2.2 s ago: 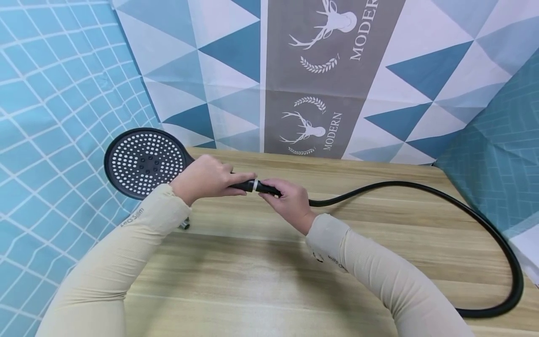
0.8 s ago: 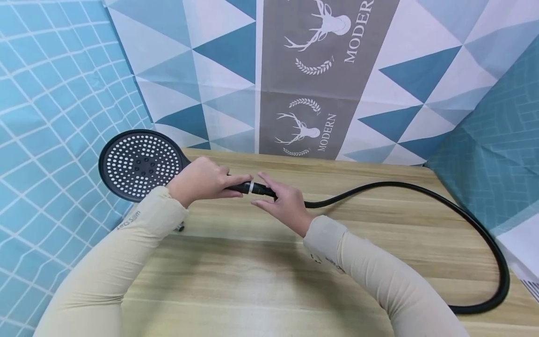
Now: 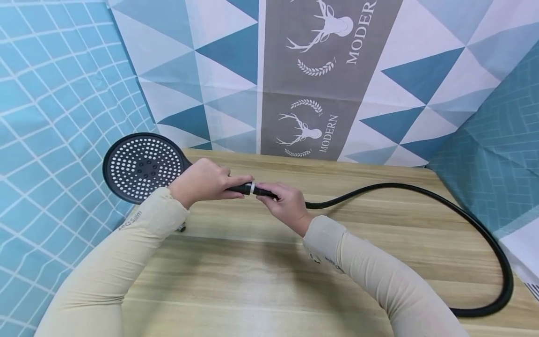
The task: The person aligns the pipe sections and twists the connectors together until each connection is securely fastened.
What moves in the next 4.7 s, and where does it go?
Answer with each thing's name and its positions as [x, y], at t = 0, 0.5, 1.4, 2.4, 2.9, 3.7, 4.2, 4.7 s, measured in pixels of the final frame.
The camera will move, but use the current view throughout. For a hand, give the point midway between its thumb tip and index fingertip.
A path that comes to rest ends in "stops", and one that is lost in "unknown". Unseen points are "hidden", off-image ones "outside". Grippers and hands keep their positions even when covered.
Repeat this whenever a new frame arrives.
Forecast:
black flexible shower hose: [472, 218] [475, 222] [482, 224] [477, 221] [479, 220] [483, 219] stops

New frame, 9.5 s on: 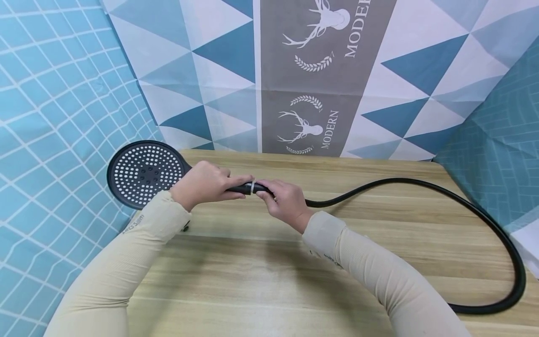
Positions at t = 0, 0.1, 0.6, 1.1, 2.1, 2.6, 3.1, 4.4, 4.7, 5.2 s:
black flexible shower hose: [481, 213] [481, 213] [484, 218] [483, 215] [479, 213] [477, 214] [470, 207] stops

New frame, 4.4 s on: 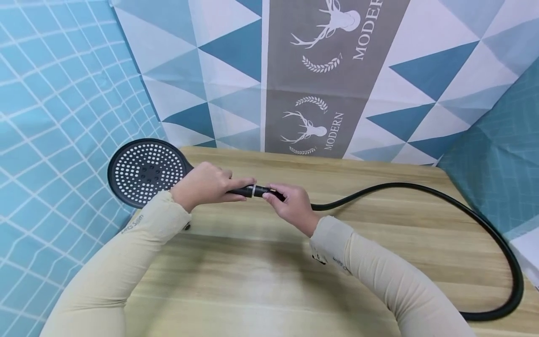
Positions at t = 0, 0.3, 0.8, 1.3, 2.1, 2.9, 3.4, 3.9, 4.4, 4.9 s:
black handheld shower head: [150, 174] [149, 173] [153, 173] [154, 174] [163, 176] [158, 177] stops

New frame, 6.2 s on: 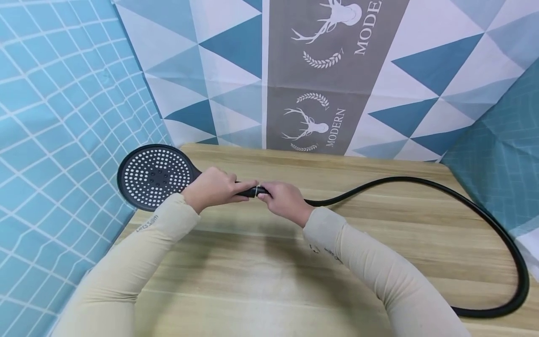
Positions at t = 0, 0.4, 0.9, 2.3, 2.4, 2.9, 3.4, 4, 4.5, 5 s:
black handheld shower head: [157, 178] [157, 176] [165, 174] [189, 187] [189, 186] [196, 178] [199, 187] [195, 189] [191, 191] [187, 189]
left hand: [245, 192] [245, 193] [247, 193] [249, 200] [249, 200] [252, 199] [252, 203] [251, 204] [244, 201] [234, 195]
right hand: [254, 197] [253, 197] [256, 193] [259, 201] [260, 202] [265, 203] [265, 207] [271, 208] [285, 201] [292, 202]

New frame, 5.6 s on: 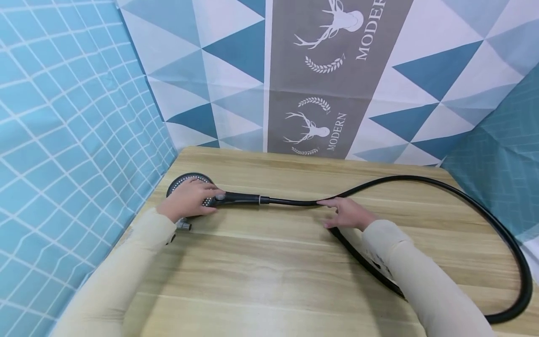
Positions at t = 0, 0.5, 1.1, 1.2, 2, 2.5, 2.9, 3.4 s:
left hand: [213, 204] [188, 211] [181, 222] [181, 222] [179, 229] [180, 229] [181, 230] [184, 220]
right hand: [317, 215] [340, 224] [338, 224] [338, 226] [331, 232] [328, 232] [326, 230] [326, 225]

